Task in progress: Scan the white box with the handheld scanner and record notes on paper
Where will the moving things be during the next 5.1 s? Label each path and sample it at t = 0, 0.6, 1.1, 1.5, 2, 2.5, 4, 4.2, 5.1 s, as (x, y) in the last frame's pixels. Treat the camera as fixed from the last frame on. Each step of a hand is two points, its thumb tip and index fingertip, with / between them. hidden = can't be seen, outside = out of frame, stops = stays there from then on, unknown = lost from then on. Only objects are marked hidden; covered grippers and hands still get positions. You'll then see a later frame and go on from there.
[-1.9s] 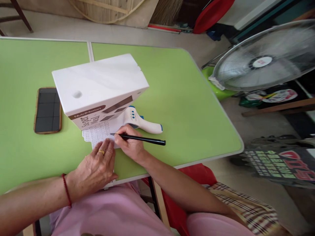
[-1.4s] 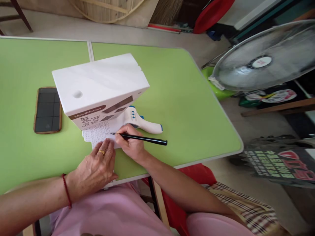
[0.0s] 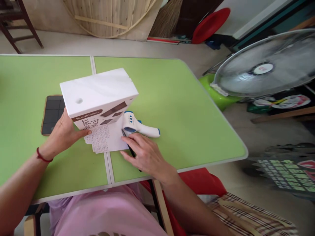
white and blue handheld scanner: (139, 127) (139, 127) (146, 121) (114, 142) (114, 140) (114, 140) (141, 129) (136, 129) (142, 128)
black pen: (132, 151) (129, 152) (129, 152) (129, 152) (129, 152) (129, 152) (129, 152) (129, 152) (102, 154)
left hand: (93, 129)/(86, 117) (88, 119)/(90, 110) (91, 121)/(88, 111) (88, 121)/(90, 116) (88, 121)/(90, 114) (89, 121)/(90, 114) (88, 119)/(87, 110) (90, 118)/(82, 101) (89, 131)/(83, 133)
right hand: (123, 148)/(121, 139) (131, 142)/(127, 133) (139, 133)/(143, 124) (108, 151)/(107, 149) (109, 147)/(107, 149) (109, 147)/(106, 149) (147, 131)/(138, 120) (141, 135)/(131, 130) (114, 141)/(109, 144)

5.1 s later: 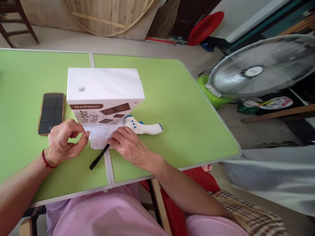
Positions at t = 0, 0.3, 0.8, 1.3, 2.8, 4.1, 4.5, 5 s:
black pen: (101, 155) (164, 152) (137, 145) (135, 145) (138, 145) stops
left hand: (89, 131)/(82, 133) (102, 147)/(101, 140) (102, 149)/(101, 143) stops
right hand: (113, 141)/(108, 144) (132, 145)/(134, 145) (113, 139)/(117, 141) (113, 139)/(115, 144) (114, 139)/(117, 144) stops

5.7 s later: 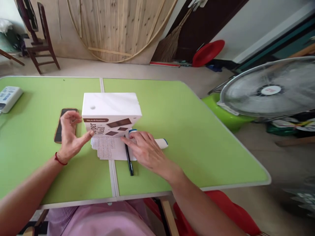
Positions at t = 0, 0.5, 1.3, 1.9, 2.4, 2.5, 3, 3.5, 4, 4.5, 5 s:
white NutriMotion Super Meal box: (111, 115) (107, 114) (105, 115) (110, 115) (111, 117) (110, 117) (102, 114) (105, 120) (101, 126) (103, 129) (103, 130)
white and blue handheld scanner: (151, 139) (136, 136) (139, 124) (138, 130) (137, 132) (135, 136) (136, 134) (137, 147) (128, 175) (117, 163) (116, 162)
stack of white note papers: (114, 147) (114, 147) (114, 147) (114, 147) (114, 147) (114, 147) (114, 147) (112, 157) (105, 184) stops
left hand: (94, 132)/(79, 115) (102, 133)/(97, 120) (100, 131)/(91, 116) (104, 133)/(91, 114) (101, 138)/(92, 116) unknown
right hand: (138, 144)/(123, 138) (139, 139)/(131, 129) (136, 131)/(138, 123) (130, 125)/(132, 127) (130, 130)/(132, 125) (128, 133)/(130, 127) (130, 130)/(131, 130) (132, 144)/(133, 137) (122, 171)/(118, 165) (111, 163)/(110, 161) (111, 163)/(108, 161)

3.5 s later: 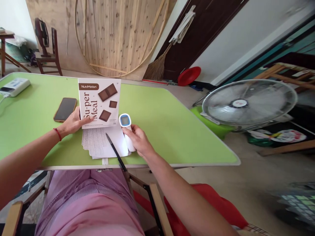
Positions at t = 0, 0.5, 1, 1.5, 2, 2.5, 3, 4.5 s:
white and blue handheld scanner: (127, 130) (115, 137) (108, 136) (107, 137) (108, 138) (125, 130) (128, 134) (130, 137)
black pen: (116, 151) (116, 151) (116, 151) (116, 151) (116, 151) (116, 151) (116, 151) (130, 156)
left hand: (94, 119)/(91, 110) (90, 118)/(88, 107) (91, 121)/(91, 111) (91, 122)/(92, 113) (91, 122)/(91, 111) (92, 120)/(84, 105) (91, 125)/(86, 111) (103, 170)/(108, 163)
right hand: (122, 128)/(124, 126) (110, 137)/(108, 138) (103, 138)/(102, 141) (103, 138)/(100, 142) (103, 139)/(101, 142) (123, 140)/(123, 126) (131, 138)/(123, 129) (111, 151)/(113, 158)

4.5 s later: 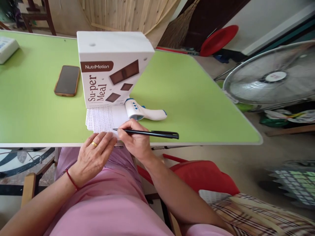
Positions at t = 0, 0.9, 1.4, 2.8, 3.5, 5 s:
black pen: (147, 133) (143, 133) (143, 133) (149, 134) (148, 134) (159, 122)
right hand: (120, 128)/(122, 135) (118, 130)/(120, 135) (118, 130)/(121, 135) (122, 128)/(125, 135) (122, 129)/(124, 135) (139, 113)/(140, 109)

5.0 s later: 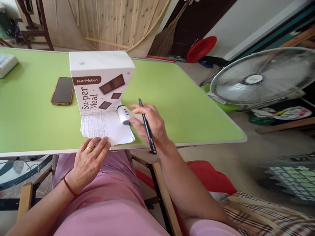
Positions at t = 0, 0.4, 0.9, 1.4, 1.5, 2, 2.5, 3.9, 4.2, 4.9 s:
white NutriMotion Super Meal box: (100, 83) (100, 83) (100, 83) (100, 81) (99, 83) (102, 82) (105, 97) (106, 100) stops
white and blue handheld scanner: (131, 116) (135, 113) (149, 108) (149, 108) (149, 108) (140, 108) (148, 139) (120, 142) (130, 129) (140, 115)
black pen: (147, 127) (142, 122) (126, 122) (125, 124) stops
left hand: (104, 152)/(110, 144) (103, 152)/(110, 145) (106, 153)/(112, 146) (93, 107)/(84, 88) (94, 108)/(87, 92) (91, 102)/(85, 95) (94, 115)/(91, 105) (97, 123)/(93, 108) (97, 124)/(92, 109) (95, 125)/(90, 105)
right hand: (130, 119)/(131, 115) (128, 120)/(131, 114) (128, 112)/(119, 112) (127, 117)/(119, 115) (124, 121)/(119, 119) (142, 116)/(140, 106) (134, 147)/(124, 136) (107, 147)/(105, 146) unknown

